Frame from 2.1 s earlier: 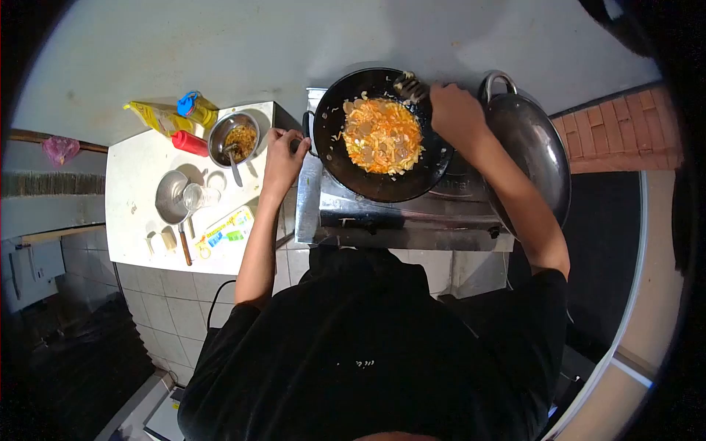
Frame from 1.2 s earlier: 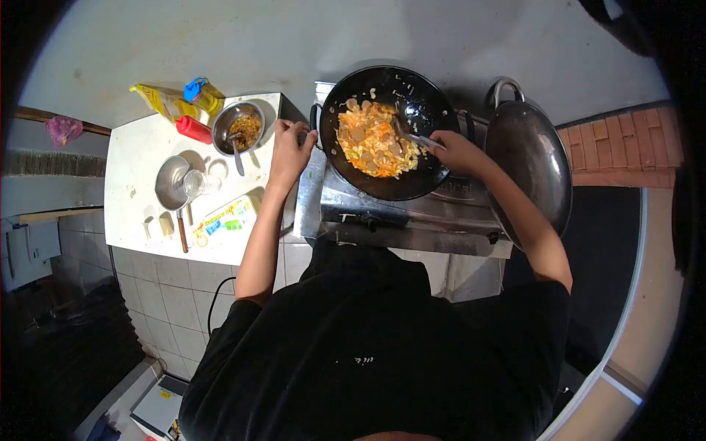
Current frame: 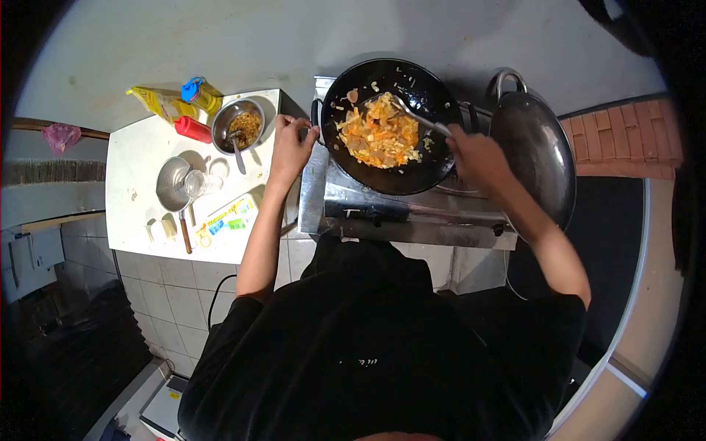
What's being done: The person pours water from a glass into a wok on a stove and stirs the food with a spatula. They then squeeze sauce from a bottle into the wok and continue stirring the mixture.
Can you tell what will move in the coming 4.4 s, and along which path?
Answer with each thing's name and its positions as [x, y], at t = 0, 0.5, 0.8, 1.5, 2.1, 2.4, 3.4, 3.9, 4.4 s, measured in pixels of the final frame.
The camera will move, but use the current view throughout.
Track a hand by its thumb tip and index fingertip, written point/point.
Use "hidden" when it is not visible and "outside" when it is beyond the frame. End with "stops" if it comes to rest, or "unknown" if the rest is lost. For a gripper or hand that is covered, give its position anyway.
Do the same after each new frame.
slotted metal spatula: [419, 118] [422, 121] [407, 138] [401, 126] [414, 116] [405, 67] [406, 112] [394, 112] [416, 156]
right hand: [453, 140]/[453, 141] [442, 122]/[452, 124] [425, 147]/[423, 157] [435, 144]/[439, 143] [436, 121]/[439, 120] [444, 69]/[433, 60] [440, 105]/[431, 96] [431, 109]/[427, 105] [450, 207]/[444, 169]

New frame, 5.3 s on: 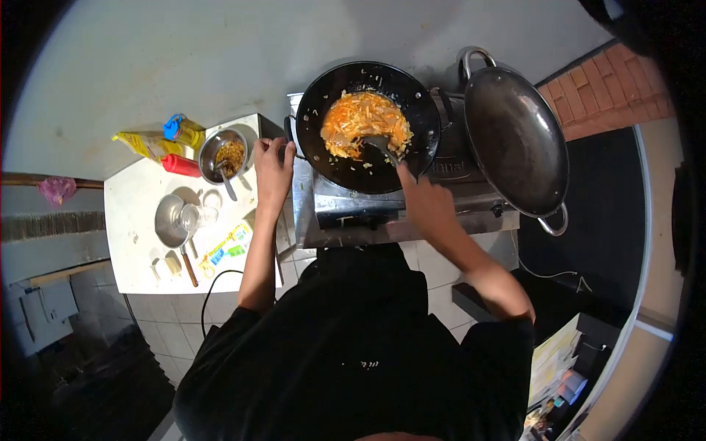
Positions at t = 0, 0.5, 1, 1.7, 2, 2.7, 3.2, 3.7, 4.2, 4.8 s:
slotted metal spatula: [386, 152] [421, 149] [418, 128] [415, 90] [383, 122] [380, 112] [384, 121] [386, 122] [388, 81] [347, 70]
right hand: [411, 197]/[407, 167] [452, 174]/[441, 152] [460, 150]/[441, 130] [434, 77]/[441, 72] [403, 128]/[415, 134] [418, 119]/[422, 117] [401, 117]/[406, 125] [425, 126]/[427, 127] [413, 77]/[417, 74] [377, 57]/[369, 53]

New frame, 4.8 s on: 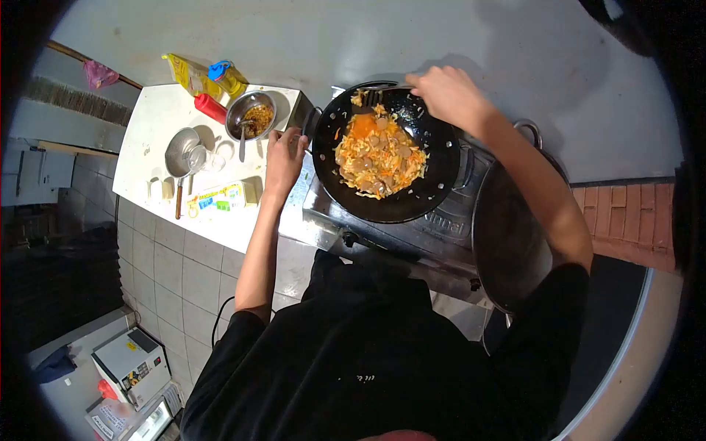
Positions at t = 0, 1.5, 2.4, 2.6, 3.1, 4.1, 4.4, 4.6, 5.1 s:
slotted metal spatula: [382, 92] [396, 156] [442, 144] [420, 165] [376, 169] [415, 195] [359, 191] [355, 163] [414, 198]
right hand: [417, 91]/[412, 83] [418, 166]/[415, 173] [475, 136]/[483, 139] [453, 151]/[464, 153] [387, 184]/[401, 189] [450, 189]/[448, 187] [393, 193]/[388, 190] [378, 183]/[377, 176] [440, 203]/[440, 201]

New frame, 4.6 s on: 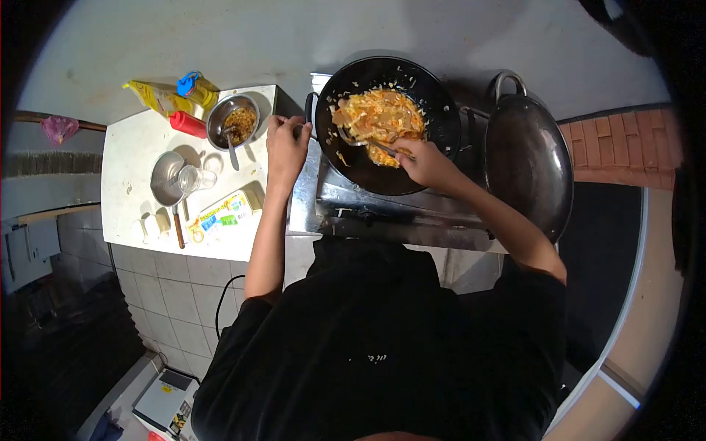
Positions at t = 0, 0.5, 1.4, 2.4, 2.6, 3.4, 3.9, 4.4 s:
slotted metal spatula: [368, 142] [438, 164] [406, 100] [377, 105] [414, 77] [430, 118] [411, 122] [397, 121]
right hand: [396, 156]/[392, 150] [464, 163]/[462, 161] [441, 98]/[437, 98] [421, 86]/[403, 84] [439, 63]/[440, 59] [453, 113]/[462, 114] [443, 144]/[444, 136] [437, 145]/[440, 141]

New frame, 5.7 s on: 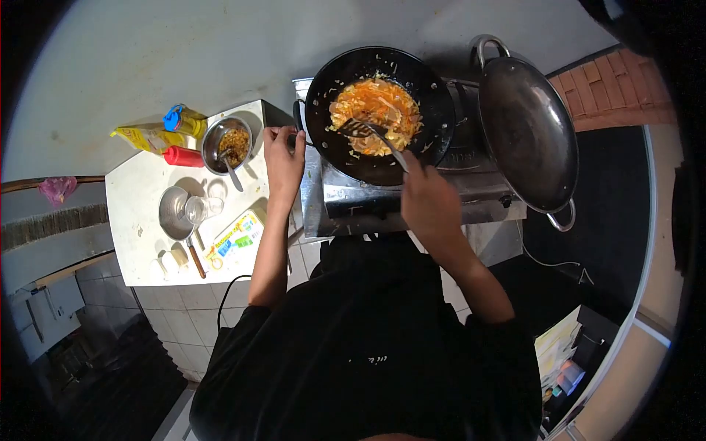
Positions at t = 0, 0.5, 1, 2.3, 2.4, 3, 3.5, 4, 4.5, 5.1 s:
slotted metal spatula: [377, 135] [385, 134] [388, 132] [363, 61] [358, 89] [369, 99] [405, 104] [390, 127] [397, 110] [392, 99]
right hand: [409, 179]/[411, 154] [422, 183]/[419, 149] [426, 178]/[422, 147] [392, 50]/[384, 45] [389, 70]/[380, 68] [410, 81]/[396, 75] [426, 99]/[430, 100] [433, 128]/[436, 131] [434, 106]/[435, 106] [425, 101]/[420, 100]

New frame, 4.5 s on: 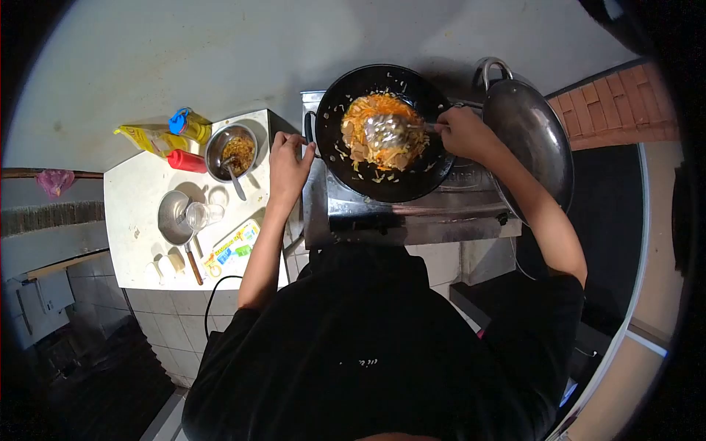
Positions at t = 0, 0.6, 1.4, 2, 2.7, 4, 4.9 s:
slotted metal spatula: [406, 129] [402, 118] [416, 90] [411, 152] [414, 91] [410, 139] [392, 104]
right hand: [442, 128]/[442, 127] [433, 122]/[428, 121] [440, 66]/[434, 64] [427, 158]/[433, 161] [459, 100]/[455, 91] [426, 138]/[432, 149] [434, 102]/[428, 94]

